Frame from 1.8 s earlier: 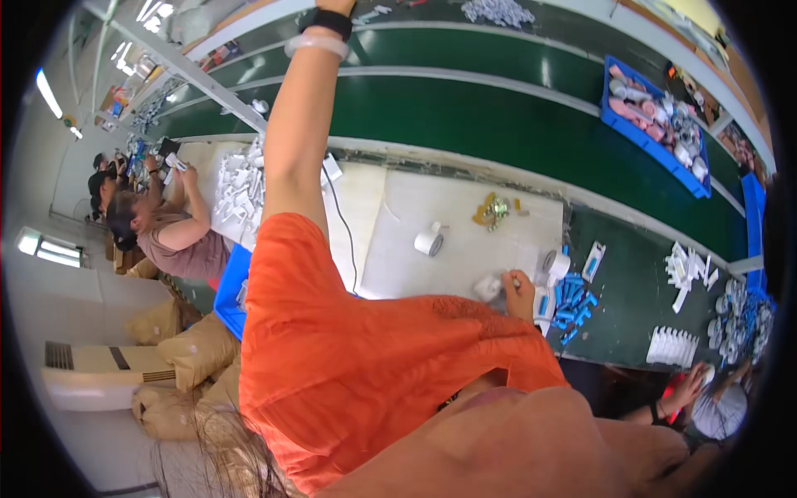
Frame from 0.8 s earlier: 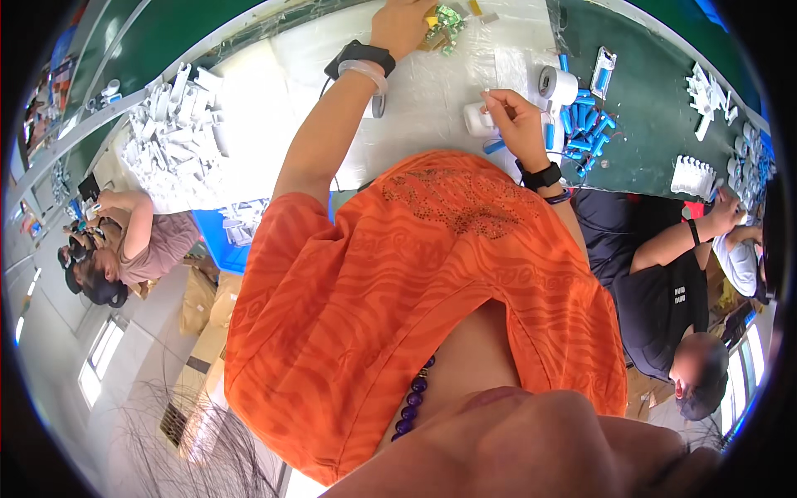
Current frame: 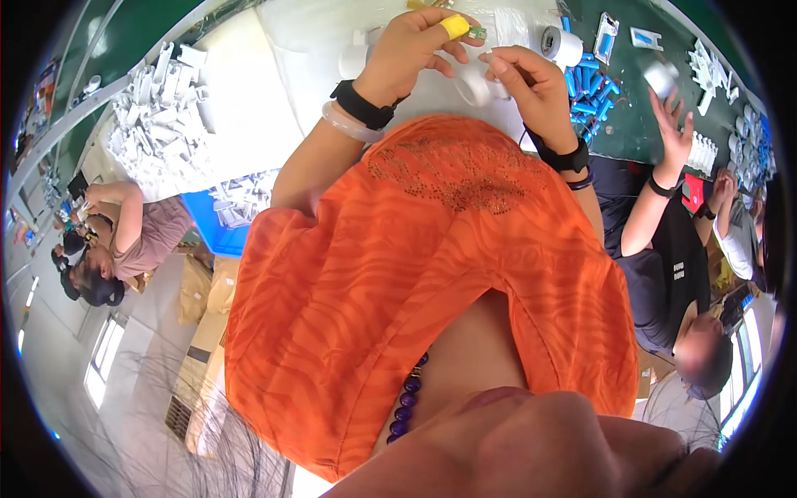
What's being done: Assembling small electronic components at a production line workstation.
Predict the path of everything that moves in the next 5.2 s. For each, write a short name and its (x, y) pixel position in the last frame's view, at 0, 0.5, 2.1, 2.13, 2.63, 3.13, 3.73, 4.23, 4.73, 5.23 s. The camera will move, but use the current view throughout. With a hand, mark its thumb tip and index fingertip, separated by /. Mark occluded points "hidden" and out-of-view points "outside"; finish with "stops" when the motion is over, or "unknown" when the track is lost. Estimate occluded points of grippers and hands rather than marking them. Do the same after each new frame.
white cylindrical fan head with grey face: (479, 83) (476, 94) (466, 113) (465, 114) (466, 117) (457, 60) (436, 94) (432, 93) (457, 107) (458, 120)
small green circuit board: (477, 32) (475, 64) (466, 98) (465, 99) (464, 107) (437, 67) (429, 62) (422, 59) (465, 85) (469, 111)
left hand: (459, 27)/(475, 24) (461, 65)/(474, 53) (449, 89)/(462, 73) (449, 93)/(462, 77) (449, 95)/(460, 83) (447, 85)/(461, 75) (424, 72)/(440, 66) (418, 70)/(434, 64) (445, 95)/(461, 80) (449, 117)/(471, 103)
right hand: (496, 65)/(485, 57) (489, 86)/(477, 77) (479, 111)/(470, 104) (478, 113)/(469, 107) (476, 117)/(468, 110) (505, 47)/(489, 47) (473, 41)/(494, 38) (467, 47)/(453, 36) (481, 88)/(454, 52) (478, 111)/(456, 62)

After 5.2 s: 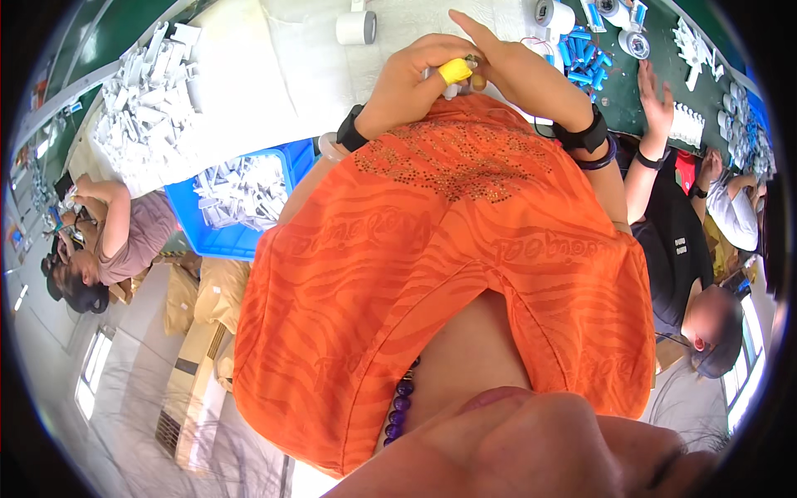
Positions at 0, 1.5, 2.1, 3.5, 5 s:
white cylindrical fan head with grey face: (456, 88) (442, 85) (443, 93) (450, 78) (458, 53)
small green circuit board: (472, 63) (461, 46) (458, 50) (466, 34) (412, 13)
left hand: (452, 68)/(474, 55) (446, 56)/(459, 45) (449, 60)/(459, 52) (453, 44)/(466, 36) (395, 11)/outside
right hand: (480, 66)/(457, 17) (476, 59)/(469, 57) (471, 65)/(464, 61) (482, 57)/(473, 41) (468, 63)/(443, 30)

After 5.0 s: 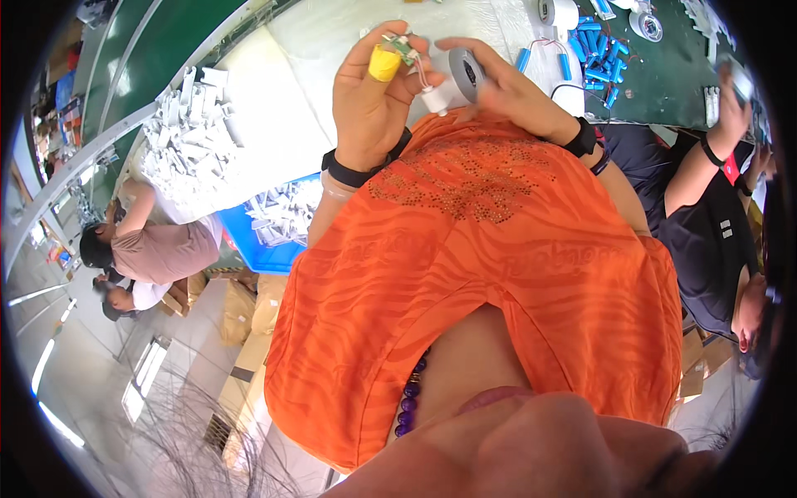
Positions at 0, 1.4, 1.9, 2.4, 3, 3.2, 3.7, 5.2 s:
white cylindrical fan head with grey face: (456, 78) (452, 86) (450, 85) (505, 77) (712, 105) (709, 112) (731, 88) hidden
left hand: (385, 51)/(399, 24) (402, 56)/(408, 28) (391, 57)/(405, 29) (427, 36)/(441, 25) (475, 54)/(490, 52) (484, 61)/(496, 59) (483, 61)/(491, 58) (498, 25)/(504, 25)
right hand: (466, 87)/(442, 54) (443, 112)/(435, 54) (444, 110)/(438, 52) (516, 74)/(497, 50) (730, 118)/(714, 97) (724, 126)/(710, 103) (744, 105)/(732, 82) unknown

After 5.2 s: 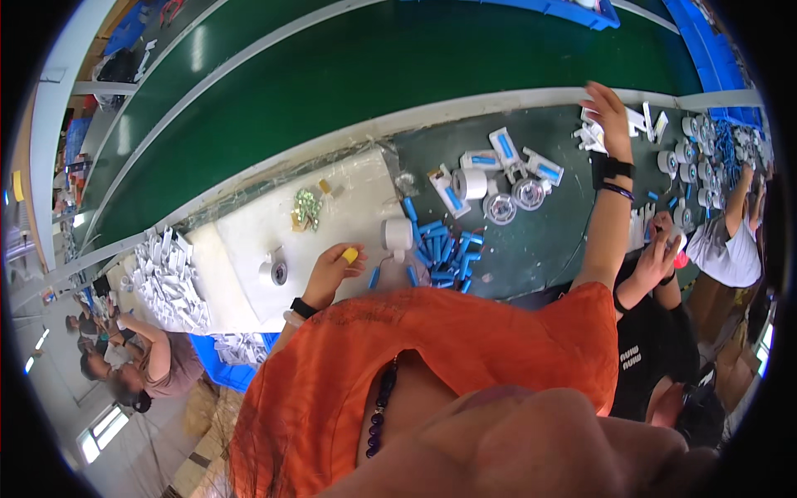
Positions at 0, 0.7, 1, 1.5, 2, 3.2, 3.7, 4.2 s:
white fan head with wired battery handle: (471, 181) (471, 181) (472, 165) (310, 356) (332, 340) (284, 332) stops
left hand: (351, 253)/(361, 247) (342, 273)/(354, 266) (333, 284)/(347, 277) (327, 278)/(286, 245) (303, 298)/(315, 283) (307, 321)/(313, 296) stops
right hand: (596, 91)/(590, 84) (455, 177)/(489, 158) (466, 154)/(479, 148) (334, 321)/(340, 315) (335, 300)/(345, 293) (319, 318)/(309, 318) stops

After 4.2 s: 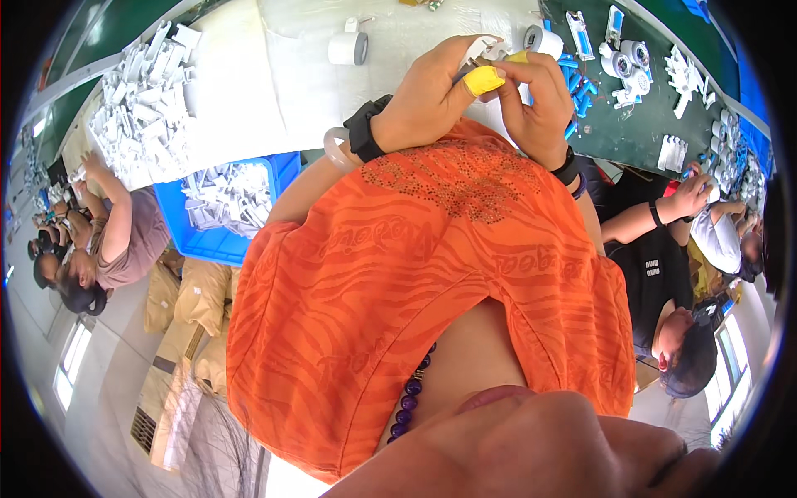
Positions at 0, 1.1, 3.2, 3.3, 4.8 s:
white fan head with wired battery handle: (487, 57) outside hidden hidden hidden
white fan head with wired battery handle: (615, 63) (616, 59) (465, 47) (465, 46) (490, 18)
left hand: (485, 77)/(489, 51) outside (461, 21)/(490, 30) (460, 19)/(489, 27) (488, 51)/(495, 39)
right hand: (496, 77)/(500, 66) (619, 62)/(622, 60) (514, 49)/(522, 39) (513, 49)/(520, 40) (505, 60)/(508, 46)

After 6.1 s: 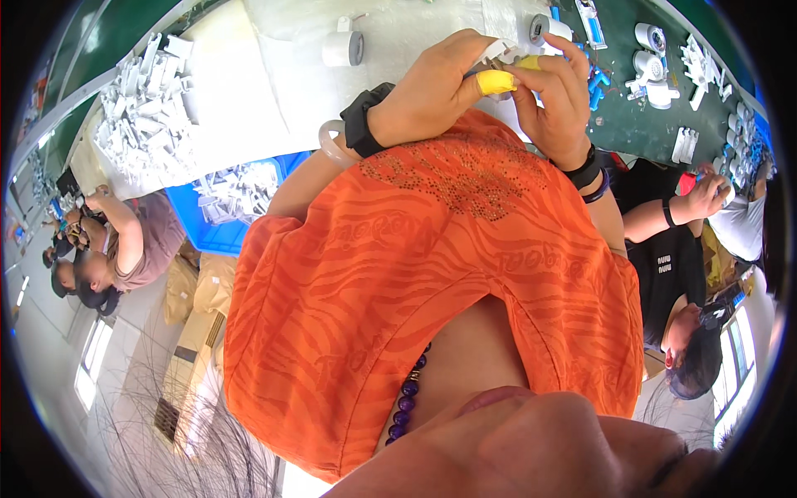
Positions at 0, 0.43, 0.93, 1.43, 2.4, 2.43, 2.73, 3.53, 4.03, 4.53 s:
white fan head with wired battery handle: (498, 59) (507, 60) outside outside outside outside outside hidden hidden hidden
white fan head with wired battery handle: (650, 37) (650, 37) (650, 37) (650, 37) (656, 29) (650, 26) outside (476, 27) (490, 40) (469, 48)
left hand: (490, 72)/(505, 52) (481, 69)/(505, 54) outside outside outside outside (479, 4)/outside (463, 41)/(493, 4) (458, 19)/outside (465, 49)/(485, 16)
right hand: (512, 77)/(515, 68) (510, 79)/(513, 72) (616, 49)/(620, 42) (656, 38)/(661, 42) (644, 37)/(640, 37) (647, 35)/(643, 34) (648, 23)/(645, 12) (456, 60)/(441, 51) (486, 80)/(488, 77) (506, 49)/(513, 36)

